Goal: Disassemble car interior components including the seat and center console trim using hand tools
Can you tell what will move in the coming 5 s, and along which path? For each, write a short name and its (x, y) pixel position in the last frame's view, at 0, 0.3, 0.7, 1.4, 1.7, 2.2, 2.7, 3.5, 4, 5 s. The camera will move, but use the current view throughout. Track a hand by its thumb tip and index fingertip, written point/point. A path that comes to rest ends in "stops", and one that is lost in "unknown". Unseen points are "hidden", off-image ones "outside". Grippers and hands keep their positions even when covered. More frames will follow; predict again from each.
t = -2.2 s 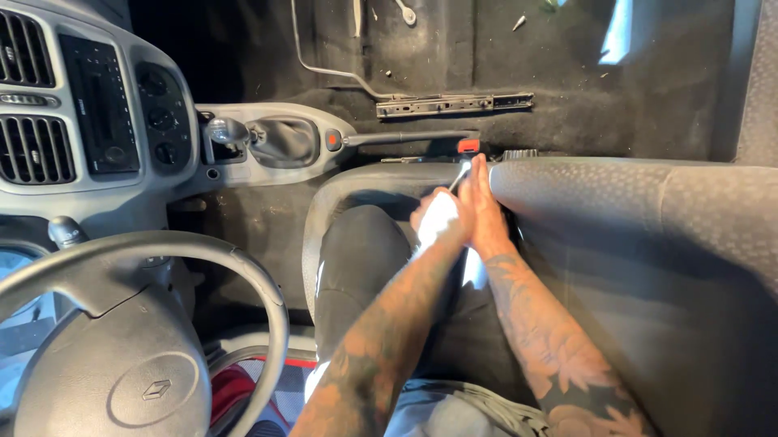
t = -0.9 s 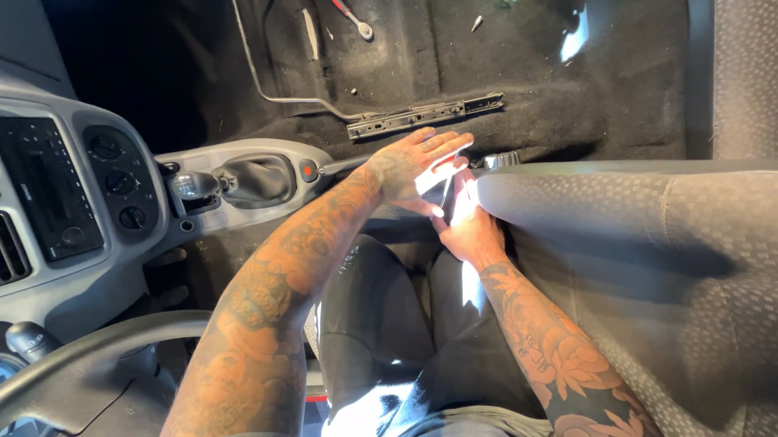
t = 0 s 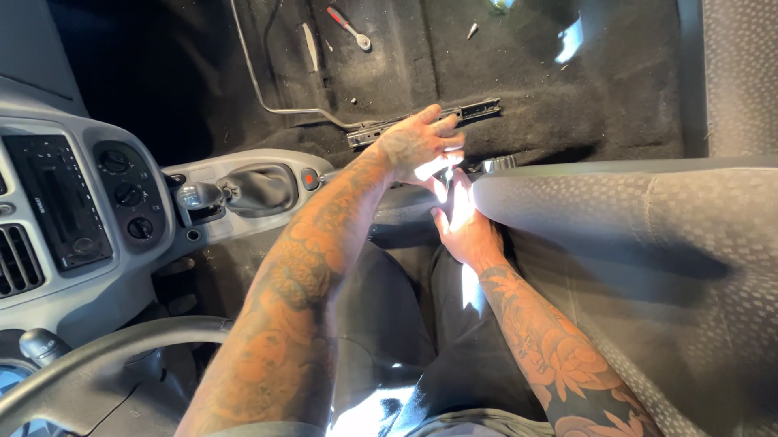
T-handle socket wrench with black grip: (447, 180) (452, 197) (451, 188) (449, 169) (446, 172) (425, 149) (445, 170) (424, 149) (373, 161) (372, 169)
left hand: (434, 185)/(455, 150) (463, 174)/(437, 185) (455, 144)/(458, 169) (449, 179)/(434, 177) (459, 159)/(459, 172) (431, 221)/(426, 206) (443, 215)/(456, 228) (455, 224)/(448, 235) (445, 213)/(443, 241) (444, 208)/(451, 227)
right hand: (433, 209)/(454, 174) (441, 211)/(461, 169) (438, 202)/(450, 196) (440, 211)/(456, 173) (448, 226)/(456, 205) (439, 166)/(448, 170) (458, 175)/(453, 156) (437, 153)/(431, 140) (376, 161)/(385, 163) (371, 169)/(381, 170)

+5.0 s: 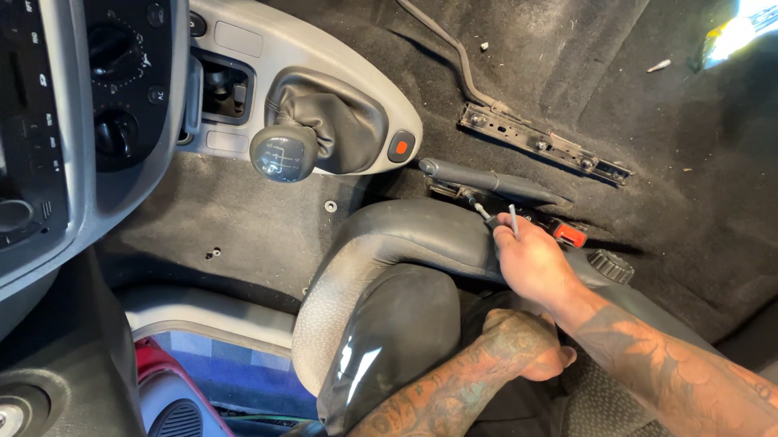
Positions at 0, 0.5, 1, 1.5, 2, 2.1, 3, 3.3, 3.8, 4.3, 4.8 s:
T-handle socket wrench with black grip: (494, 222) (490, 219) (493, 228) (497, 238) (494, 246) (493, 247) (487, 262) (489, 268) (492, 279) (505, 272) (508, 263)
left hand: (570, 350)/(537, 341) (552, 351)/(530, 347) (541, 236)/(542, 229) (534, 206)/(524, 231) (518, 209)/(511, 215) (515, 208)/(510, 213) (474, 213)/(479, 242) (487, 238)/(472, 239) (475, 291)/(459, 299) (480, 302)/(460, 306) (453, 324)/(455, 315)
right hand: (503, 232)/(497, 225) (488, 233)/(492, 218) (512, 254)/(506, 247) (490, 237)/(488, 249) (488, 248)/(489, 251) (487, 246)/(488, 249) (482, 261)/(491, 261) (490, 239)/(492, 252) (495, 247)/(513, 244) (507, 277)/(546, 263) (507, 275)/(524, 266)

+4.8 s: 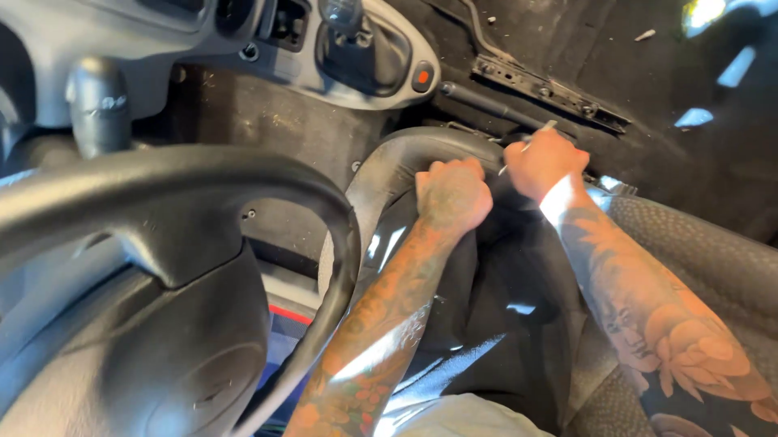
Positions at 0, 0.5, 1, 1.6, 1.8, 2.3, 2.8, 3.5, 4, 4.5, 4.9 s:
T-handle socket wrench with black grip: (523, 147) (506, 132) (521, 142) (527, 115) (528, 91) (522, 90) (519, 93) (517, 69) (508, 84) (515, 88) (516, 120)
left hand: (475, 182)/(476, 188) (498, 147)/(503, 116) (528, 144)/(497, 123) (544, 120)/(540, 94) (541, 116)/(533, 91) (525, 104)/(531, 76) (511, 116)/(527, 92) (523, 63)/(522, 56) (501, 65)/(495, 89) (528, 69)/(519, 85) (515, 160)/(535, 178)
right hand: (522, 150)/(537, 157) (511, 151)/(519, 135) (534, 163)/(528, 162) (535, 144)/(537, 127) (550, 135)/(544, 168) (539, 118)/(511, 124) (520, 112)/(506, 117) (525, 97)/(526, 81) (494, 115)/(515, 123) (513, 114)/(519, 116) (520, 115)/(526, 115)

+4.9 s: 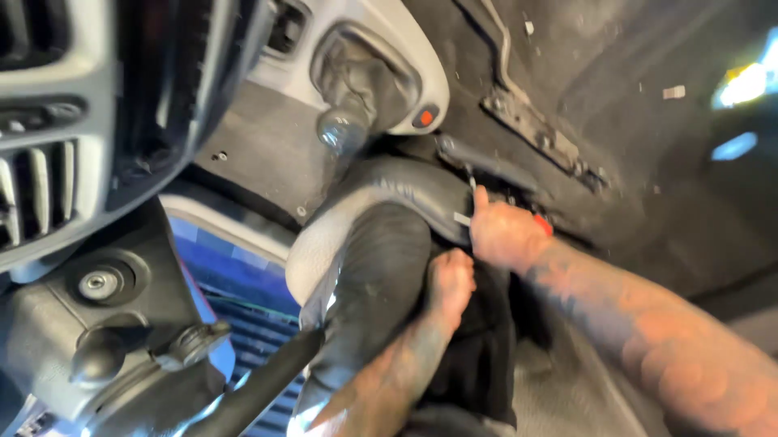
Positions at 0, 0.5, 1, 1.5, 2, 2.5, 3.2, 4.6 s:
T-handle socket wrench with black grip: (472, 206) (463, 197) (483, 219) (478, 199) (463, 200) (458, 215) (459, 216) (453, 219)
left hand: (460, 247)/(473, 270) (455, 234)/(465, 246) (453, 255)/(472, 249) (455, 253)/(457, 254) (462, 224)/(458, 217) (443, 218)/(440, 222) (446, 257)/(444, 257) (430, 252)/(423, 252)
right hand: (475, 211)/(485, 195) (466, 216)/(472, 202) (498, 240)/(491, 233) (491, 216)/(487, 207) (463, 213)/(453, 213) (469, 253)/(472, 209) (459, 226)/(474, 222) (447, 233)/(465, 224)

